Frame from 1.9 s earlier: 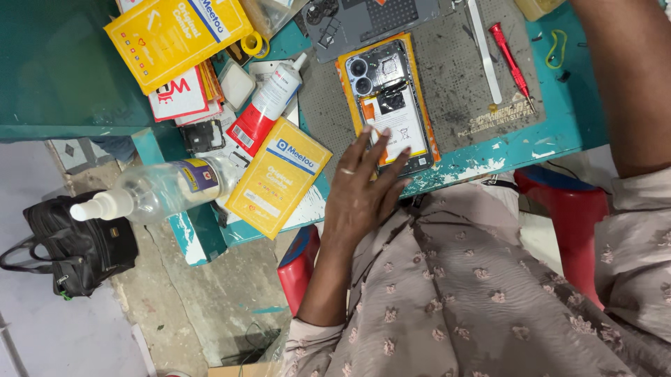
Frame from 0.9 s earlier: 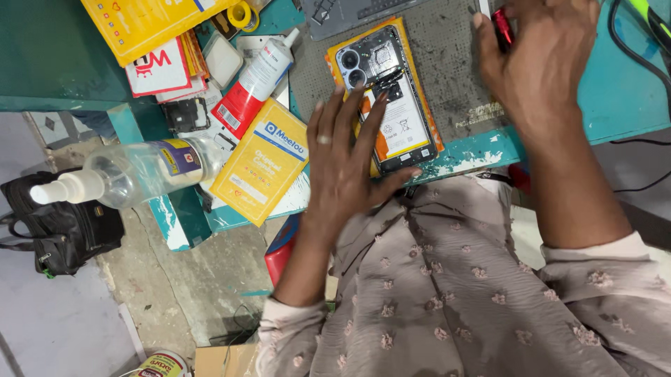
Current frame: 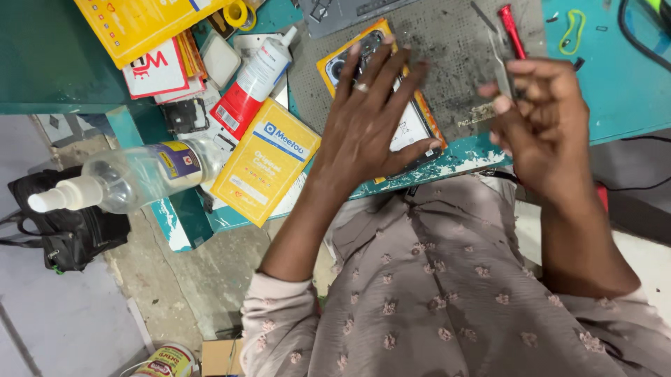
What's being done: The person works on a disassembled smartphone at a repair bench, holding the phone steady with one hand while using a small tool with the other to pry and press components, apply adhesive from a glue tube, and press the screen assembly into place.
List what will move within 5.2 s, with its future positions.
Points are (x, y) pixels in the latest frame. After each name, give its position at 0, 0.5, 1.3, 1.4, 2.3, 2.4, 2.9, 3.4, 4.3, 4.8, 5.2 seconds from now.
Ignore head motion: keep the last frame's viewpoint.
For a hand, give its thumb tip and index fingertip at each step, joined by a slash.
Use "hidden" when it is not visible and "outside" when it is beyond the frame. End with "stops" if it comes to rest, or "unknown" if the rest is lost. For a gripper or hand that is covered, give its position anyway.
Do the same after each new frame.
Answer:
metal tweezers: (502, 75) (449, 146) (454, 140) (459, 150) (444, 132) (442, 125) (434, 111) (437, 98) (423, 76) (419, 76) (480, 151)
left hand: (442, 140)/(417, 66) (411, 135)/(392, 86) (411, 135)/(396, 86) (411, 136)/(396, 86) (409, 137)/(396, 88) (409, 138)/(396, 89) (409, 138)/(395, 90) (410, 139)/(395, 88) (414, 140)/(397, 90) (413, 140)/(397, 89) (376, 107)/(334, 53)
right hand: (499, 99)/(513, 71) (468, 177)/(454, 140) (452, 171)/(439, 123) (454, 173)/(441, 126) (441, 156)/(425, 109) (437, 150)/(422, 101) (430, 132)/(412, 85) (431, 118)/(414, 73) (417, 95)/(396, 48) (413, 102)/(394, 42) (468, 147)/(468, 124)

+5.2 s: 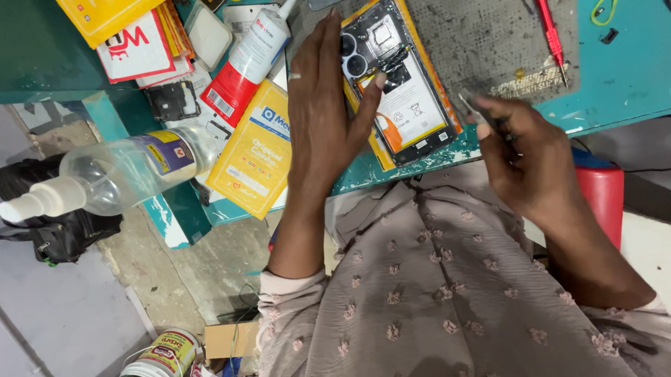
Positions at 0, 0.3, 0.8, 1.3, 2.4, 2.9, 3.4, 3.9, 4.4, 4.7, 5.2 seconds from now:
opened smartphone: (397, 83) (399, 84) (400, 96) (397, 95) (390, 95) (391, 94) (393, 93) stops
yellow-orange flat support box: (394, 82) (398, 85) (395, 97) (392, 93) (388, 81) stops
metal tweezers: (493, 128) (493, 131) (473, 124) (501, 145) (490, 129) (480, 118) (483, 126) (474, 111) (479, 119) (479, 120) (482, 125)
left hand: (381, 81)/(334, 20) (388, 79)/(348, 20) (393, 101)/(332, 39) (431, 172)/(360, 73) (437, 158)/(439, 118) (435, 161)/(439, 117) (437, 161)/(439, 116) (441, 157)/(443, 118) stops
right hand: (481, 124)/(481, 99) (456, 148)/(485, 101) (427, 171)/(468, 98) (466, 144)/(483, 110) (478, 141)/(456, 114) (471, 135)/(448, 109) (467, 135)/(450, 106) (461, 127)/(442, 98) (468, 136)/(447, 107) (470, 135)/(448, 109) (473, 144)/(452, 108)

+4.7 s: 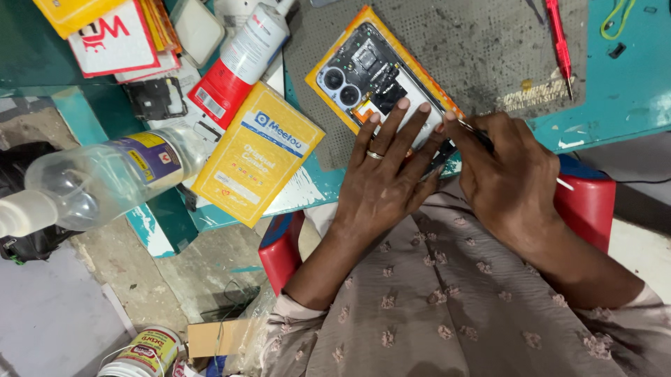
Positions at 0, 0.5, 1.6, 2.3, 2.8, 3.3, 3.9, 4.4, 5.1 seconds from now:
metal tweezers: (478, 133) (481, 138) (459, 103) (466, 88) (459, 86) (464, 87) (460, 88) (456, 87) (460, 94)
left hand: (439, 171)/(442, 126) (440, 171)/(443, 126) (440, 171)/(440, 136) (440, 169)/(437, 142) (439, 170)/(435, 141) (451, 170)/(411, 114) (439, 154)/(398, 83) stops
right hand: (468, 148)/(447, 121) (471, 157)/(451, 120) (452, 123)/(428, 89) (439, 92)/(423, 72) (432, 95)/(413, 66) (431, 97)/(412, 61) (412, 85)/(398, 38) stops

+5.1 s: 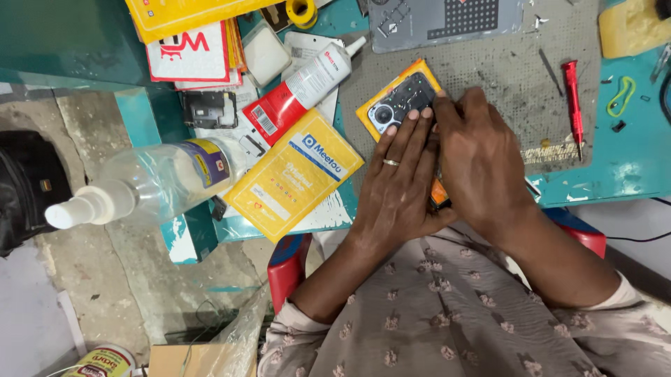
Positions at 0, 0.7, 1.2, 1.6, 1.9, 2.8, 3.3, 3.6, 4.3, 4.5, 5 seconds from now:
metal tweezers: (491, 147) (489, 136) (489, 138) (494, 141) (494, 104) (492, 64) (491, 62) (534, 163) (508, 178) (506, 126) (487, 126)
right hand: (448, 131)/(441, 94) (451, 124)/(438, 91) (464, 127)/(453, 111) (460, 136)/(449, 101) (454, 101)/(437, 81) (449, 92)/(437, 79) (458, 93)/(446, 82) (491, 169)/(478, 144) (516, 193)/(516, 175) (528, 124)/(542, 111) outside

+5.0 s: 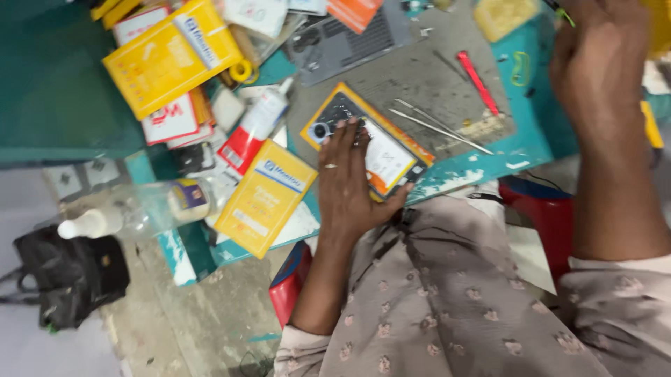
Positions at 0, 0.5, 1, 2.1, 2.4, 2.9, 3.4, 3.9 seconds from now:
green and black brush: (560, 13) (604, 71) (440, 117) (409, 112) (515, 199) (498, 184) (453, 160) (416, 114)
left hand: (408, 183)/(362, 133) (405, 180)/(360, 132) (416, 182)/(368, 132) (420, 182)/(369, 131) stops
right hand: (583, 29)/(572, 11) (667, 33)/(627, 1) (411, 108)/(407, 83) (378, 106)/(359, 94) (463, 183)/(459, 171) (460, 177)/(452, 164) (420, 148)/(408, 133) (383, 110)/(381, 114)

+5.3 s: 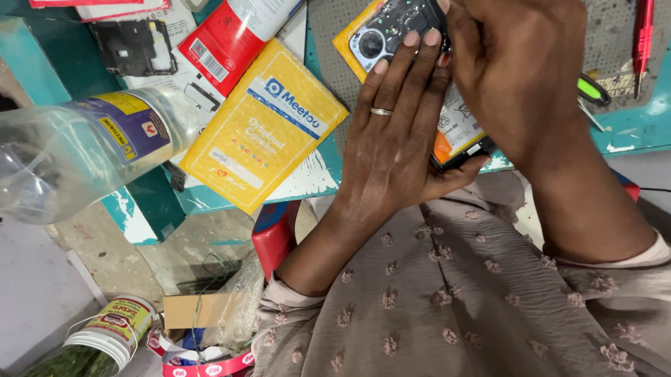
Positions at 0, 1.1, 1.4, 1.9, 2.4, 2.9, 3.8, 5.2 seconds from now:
yellow-orange flat support box: (428, 70) (428, 70) (428, 70) (428, 70) (428, 70) (428, 70) (427, 75) (416, 83)
green and black brush: (519, 48) (533, 51) (554, 78) (590, 145) (528, 66) (579, 127) hidden hidden
small yellow Meetoo box: (264, 126) (264, 126) (264, 126) (264, 126) (264, 126) (264, 126) (243, 120) (259, 177)
left hand: (487, 153)/(438, 57) (487, 149)/(436, 55) (484, 153)/(435, 59) (486, 151)/(436, 59) (486, 150)/(437, 56) (482, 148)/(435, 58) (373, 129)/(461, 32) (449, 151)/(435, 63)
right hand: (472, 25)/(462, 26) (495, 35)/(485, 38) (510, 54)/(496, 38) (519, 114)/(520, 103) (490, 51)/(477, 32) (506, 99)/(499, 80) (432, 190)/(507, 124) unknown

